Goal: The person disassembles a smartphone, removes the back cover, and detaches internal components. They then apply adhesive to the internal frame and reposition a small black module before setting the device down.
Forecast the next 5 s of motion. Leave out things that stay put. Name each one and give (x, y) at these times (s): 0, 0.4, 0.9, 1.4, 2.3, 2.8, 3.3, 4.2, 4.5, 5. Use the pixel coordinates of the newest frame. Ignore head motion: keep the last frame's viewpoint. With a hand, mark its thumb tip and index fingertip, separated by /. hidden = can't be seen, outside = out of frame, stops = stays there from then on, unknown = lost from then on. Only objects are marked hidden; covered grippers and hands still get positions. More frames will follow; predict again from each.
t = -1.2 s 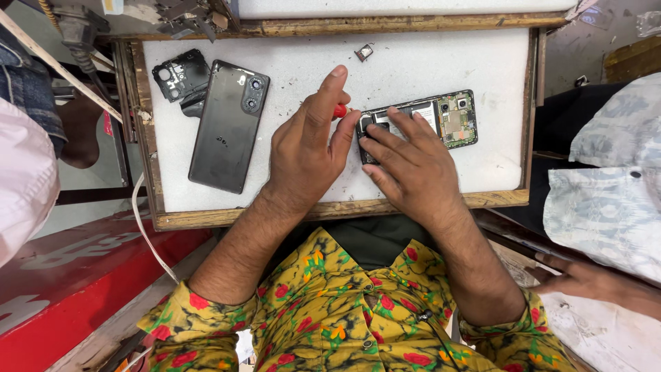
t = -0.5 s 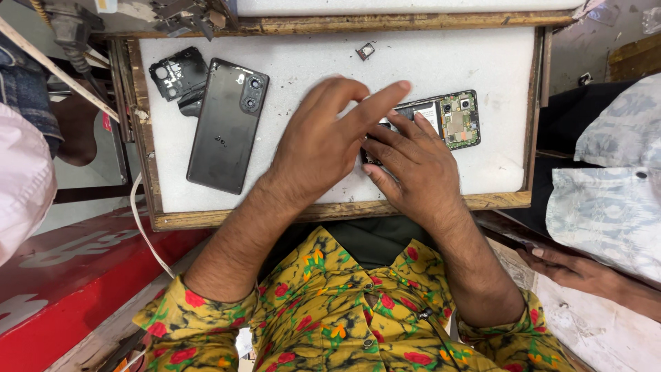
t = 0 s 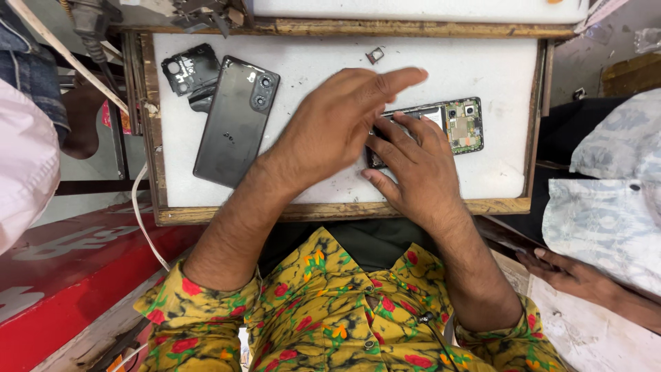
red-handled screwdriver: hidden hidden hidden hidden (320, 73) (316, 69) (331, 90) (362, 134) (395, 151) (377, 138)
left hand: (378, 110)/(417, 71) (382, 112)/(421, 66) (385, 105)/(419, 62) (380, 112)/(415, 80) (334, 75)/(328, 21) (330, 75)/(315, 27) (356, 97)/(323, 43) (391, 149)/(372, 97) (412, 165)/(408, 126) (400, 154)/(381, 108)
right hand: (364, 176)/(372, 140) (363, 174)/(370, 138) (364, 173)/(371, 139) (364, 174)/(371, 136) (368, 169)/(370, 136) (381, 162)/(380, 137) (391, 150)/(395, 129) (384, 148)/(391, 133) (406, 162)/(414, 146) (396, 153)/(406, 148)

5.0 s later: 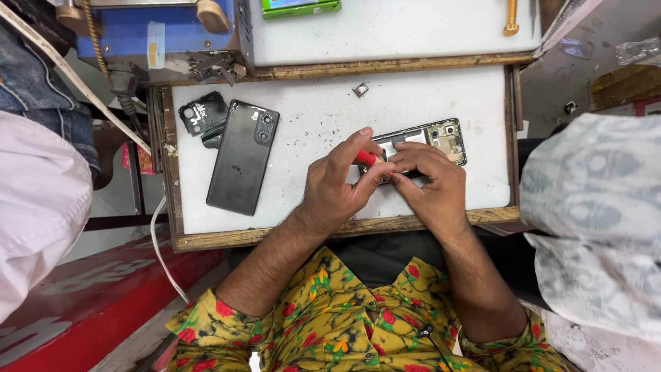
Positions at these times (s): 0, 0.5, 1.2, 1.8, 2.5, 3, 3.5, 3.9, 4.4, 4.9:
red-handled screwdriver: (367, 158) (378, 165) (347, 124) hidden hidden hidden hidden hidden hidden (291, 108)
left hand: (390, 170)/(366, 133) (394, 172)/(376, 148) (365, 128)/(347, 92) (368, 155)/(401, 117) (376, 149)/(414, 128) (376, 141)/(405, 113) (373, 134)/(386, 98) (369, 137)/(393, 109) (359, 129)/(374, 96) (304, 113)/(281, 79)
right hand: (390, 171)/(397, 166) (384, 171)/(394, 160) (391, 163)/(394, 143) (390, 164)/(393, 148) (394, 168)/(391, 156) (399, 163)/(395, 154) (396, 161)/(393, 151) (398, 162)/(394, 152) stops

